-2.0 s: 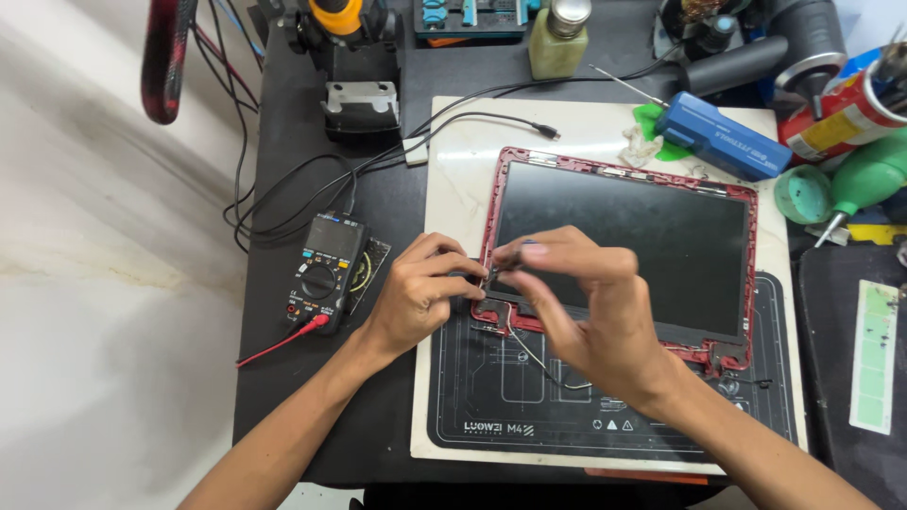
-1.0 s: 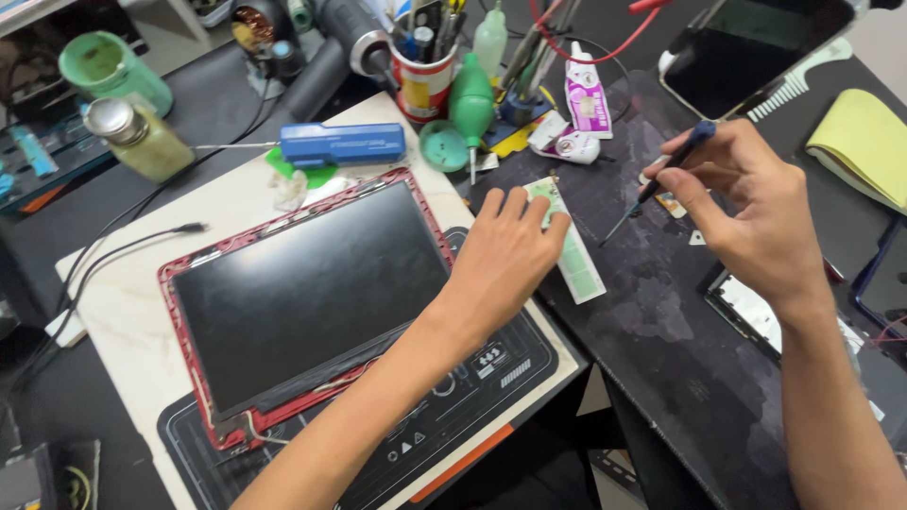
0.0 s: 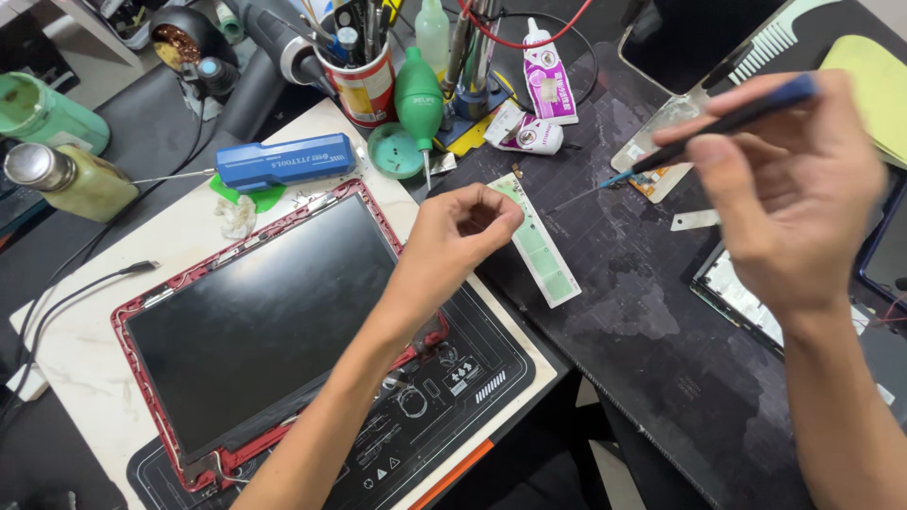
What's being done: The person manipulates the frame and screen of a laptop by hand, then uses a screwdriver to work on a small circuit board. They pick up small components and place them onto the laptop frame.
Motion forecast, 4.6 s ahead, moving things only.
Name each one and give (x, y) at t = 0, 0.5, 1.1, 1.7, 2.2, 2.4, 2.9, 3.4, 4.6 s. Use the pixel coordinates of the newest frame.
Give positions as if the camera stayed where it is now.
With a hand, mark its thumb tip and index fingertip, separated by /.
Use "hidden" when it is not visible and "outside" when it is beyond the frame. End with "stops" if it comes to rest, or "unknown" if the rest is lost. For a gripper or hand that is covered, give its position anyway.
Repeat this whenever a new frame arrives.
black precision screwdriver with blue cap: (673, 153) (703, 198) (648, 210) (440, 288) (431, 294) (414, 290) (420, 290) (414, 326) (409, 311)
tiny screw: hidden (516, 219) (510, 247) (378, 324) hidden hidden hidden hidden hidden
left hand: (517, 217)/(515, 220) (505, 211)/(520, 224) (475, 237)/(480, 197) (376, 381)/(395, 334) (373, 376)/(396, 337) (372, 376)/(396, 337) (374, 373)/(396, 337) (372, 374)/(396, 336) (379, 368)/(398, 336)
right hand: (705, 135)/(724, 115) (788, 194)/(800, 169) (723, 203)/(697, 185) (464, 288)/(483, 257) (432, 303)/(472, 260) (432, 292)/(452, 247) (440, 287)/(463, 245) (408, 329)/(440, 303) (423, 324)/(442, 294)

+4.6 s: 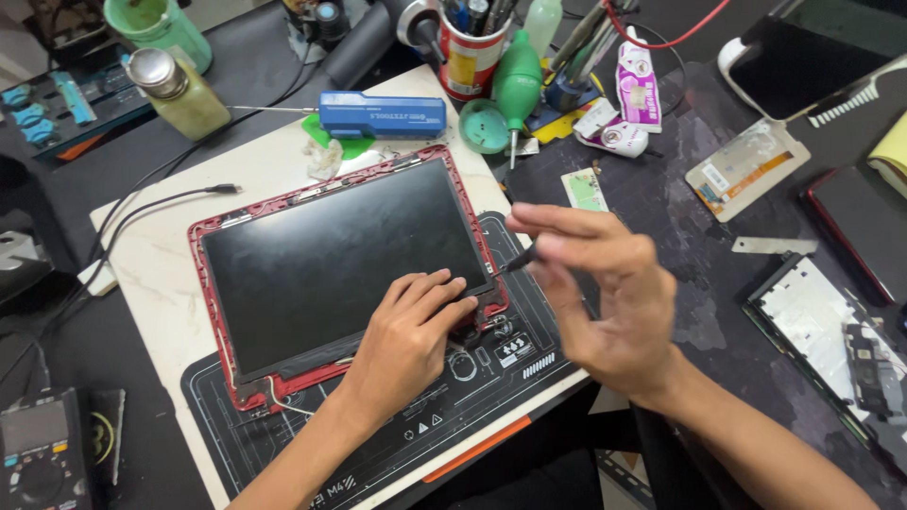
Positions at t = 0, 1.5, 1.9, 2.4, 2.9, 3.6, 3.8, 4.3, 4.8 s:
black precision screwdriver with blue cap: (522, 259) (735, 183) (778, 138) (751, 162) (736, 176) (738, 174) (737, 174) (589, 235) (224, 416)
tiny screw: hidden hidden hidden (576, 175) (561, 187) (558, 187) (553, 186) hidden hidden
left hand: (441, 325)/(467, 297) (584, 223)/(612, 205) (602, 191)/(601, 187) (570, 166)/(575, 194) (550, 173)/(561, 195) (548, 175)/(559, 197) (545, 176)/(556, 200) (338, 277)/(342, 250) (159, 343)/(176, 319)
right hand: (526, 277)/(565, 245) (755, 180)/(766, 143) (810, 137)/(820, 111) (844, 158)/(807, 159) (826, 172)/(792, 165) (810, 179)/(835, 158) (798, 186)/(825, 165) (615, 229)/(611, 215) (272, 403)/(242, 395)

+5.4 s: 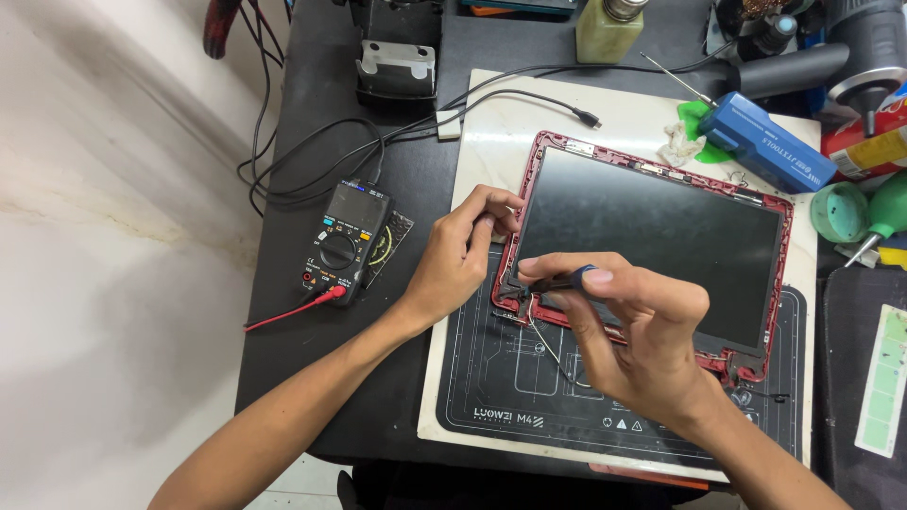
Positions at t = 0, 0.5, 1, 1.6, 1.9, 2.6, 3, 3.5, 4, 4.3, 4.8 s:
black precision screwdriver with blue cap: (556, 283) (541, 305) (550, 305) (538, 297) (530, 300) outside outside outside outside outside outside
left hand: (490, 215)/(519, 204) (491, 217)/(519, 206) (492, 217)/(520, 208) (493, 218)/(520, 212) (492, 219)/(520, 214) (542, 245)/(559, 244) (751, 290)/(766, 287) outside outside (895, 359)/outside outside
right hand: (563, 295)/(602, 275) (531, 320)/(572, 289) (545, 319)/(591, 293) (545, 320)/(581, 293) (532, 320)/(563, 291) outside outside outside outside outside outside

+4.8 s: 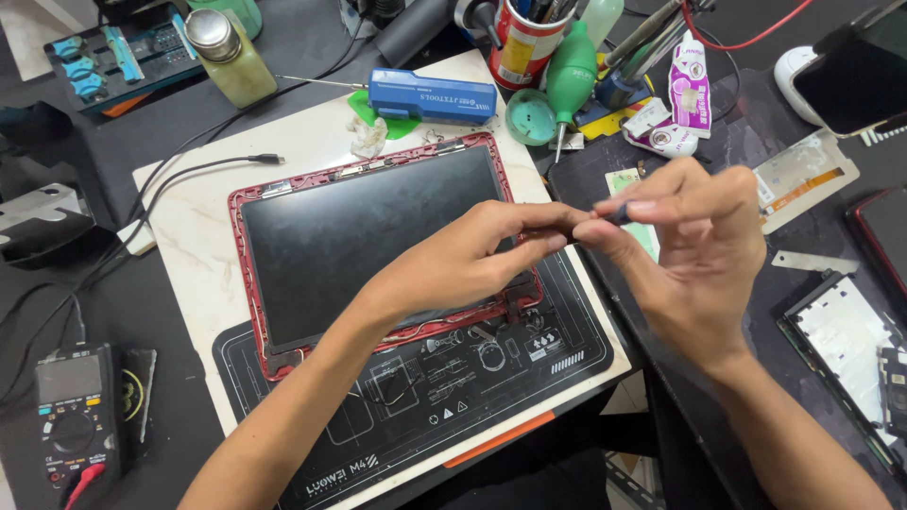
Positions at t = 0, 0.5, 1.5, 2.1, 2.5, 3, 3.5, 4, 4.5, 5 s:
black precision screwdriver with blue cap: (592, 227) (579, 231) (593, 230) (600, 207) (685, 166) (662, 240) (578, 281) (568, 303) (571, 296) (577, 280)
left hand: (561, 245)/(595, 224) (584, 260)/(572, 221) (588, 274)/(582, 227) (510, 259)/(519, 220) (510, 286)/(514, 249) (490, 283)/(479, 251) (486, 294)/(470, 259) (488, 293)/(470, 259) (490, 291)/(470, 257) (498, 289)/(480, 255)
right hand: (592, 233)/(652, 204) (597, 226)/(647, 193) (607, 244)/(648, 206) (626, 198)/(687, 153) (751, 144)/(827, 95) (694, 226)/(780, 179) (590, 294)/(644, 261) (583, 333)/(641, 293) (587, 318)/(644, 280) (593, 306)/(649, 253)

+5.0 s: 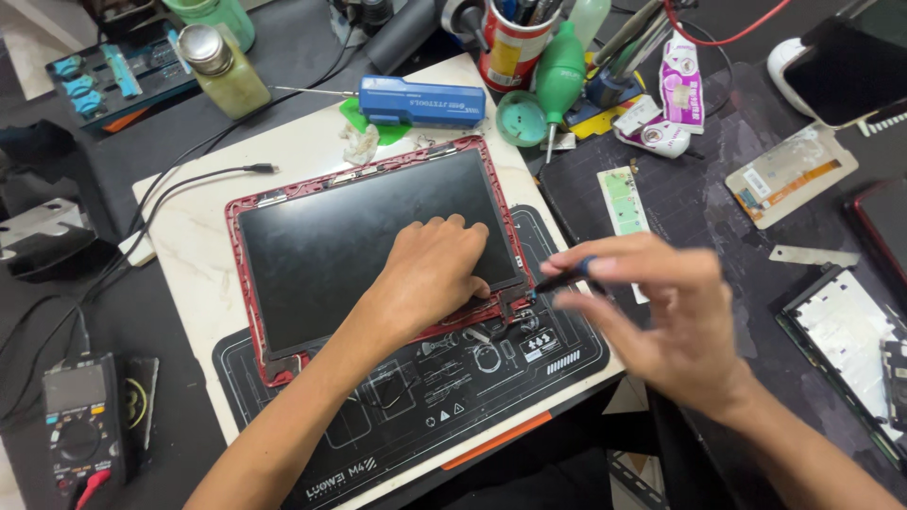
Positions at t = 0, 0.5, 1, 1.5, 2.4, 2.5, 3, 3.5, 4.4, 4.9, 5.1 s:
black precision screwdriver with blue cap: (558, 280) (707, 150) (726, 140) (747, 137) (835, 138) (852, 133) (787, 202) (756, 234) (590, 228) (561, 231) (548, 220)
tiny screw: hidden hidden hidden hidden hidden hidden (567, 246) (554, 254) (511, 256) hidden hidden
left hand: (489, 290)/(469, 256) (561, 277)/(545, 265) (556, 264)/(549, 250) (567, 262)/(561, 248) (615, 209)/(620, 193) (622, 208)/(616, 198) (552, 249)/(543, 236) (544, 255)/(535, 243) (506, 244)/(489, 206) (501, 254)/(489, 217) (499, 258)/(504, 225)
right hand: (576, 306)/(627, 252) (738, 142)/(828, 78) (765, 134)/(866, 72) (787, 130)/(896, 65) (896, 115)/outside outside (868, 194)/(870, 172) (844, 236)/(852, 216) (623, 226)/(685, 187) (575, 235)/(642, 190) (571, 226)/(622, 184)

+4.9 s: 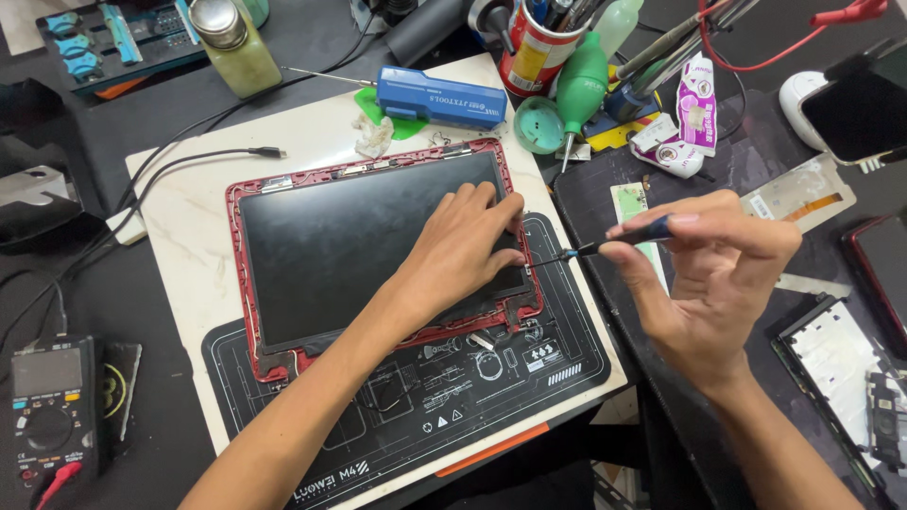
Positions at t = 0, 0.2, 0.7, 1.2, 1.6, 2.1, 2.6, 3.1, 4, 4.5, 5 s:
black precision screwdriver with blue cap: (602, 245) (589, 233) (582, 227) (588, 232) (587, 232) (589, 230) (585, 237) (591, 235) (609, 274) (609, 276) (606, 283)
laptop screen in red frame: (380, 251) (380, 251) (380, 251) (380, 251) (380, 251) (380, 251) (380, 251) (380, 251) (388, 254) (398, 248) (395, 255)
left hand: (521, 261)/(513, 223) (518, 265)/(527, 232) (515, 273)/(531, 254) (517, 274)/(530, 252) (519, 271)/(529, 230) (520, 272)/(527, 231) (520, 272)/(528, 231) (521, 256)/(525, 216) (301, 314)/(298, 281) (289, 316)/(292, 288) (284, 315)/(288, 288)
right hand: (614, 250)/(694, 213) (611, 241)/(673, 204) (607, 223)/(666, 191) (617, 221)/(675, 189) (618, 227)/(676, 198) (621, 227)/(673, 197) (615, 236)/(668, 206) (624, 218)/(677, 193) (557, 271)/(534, 255) (551, 274)/(542, 271) (550, 279)/(545, 281)

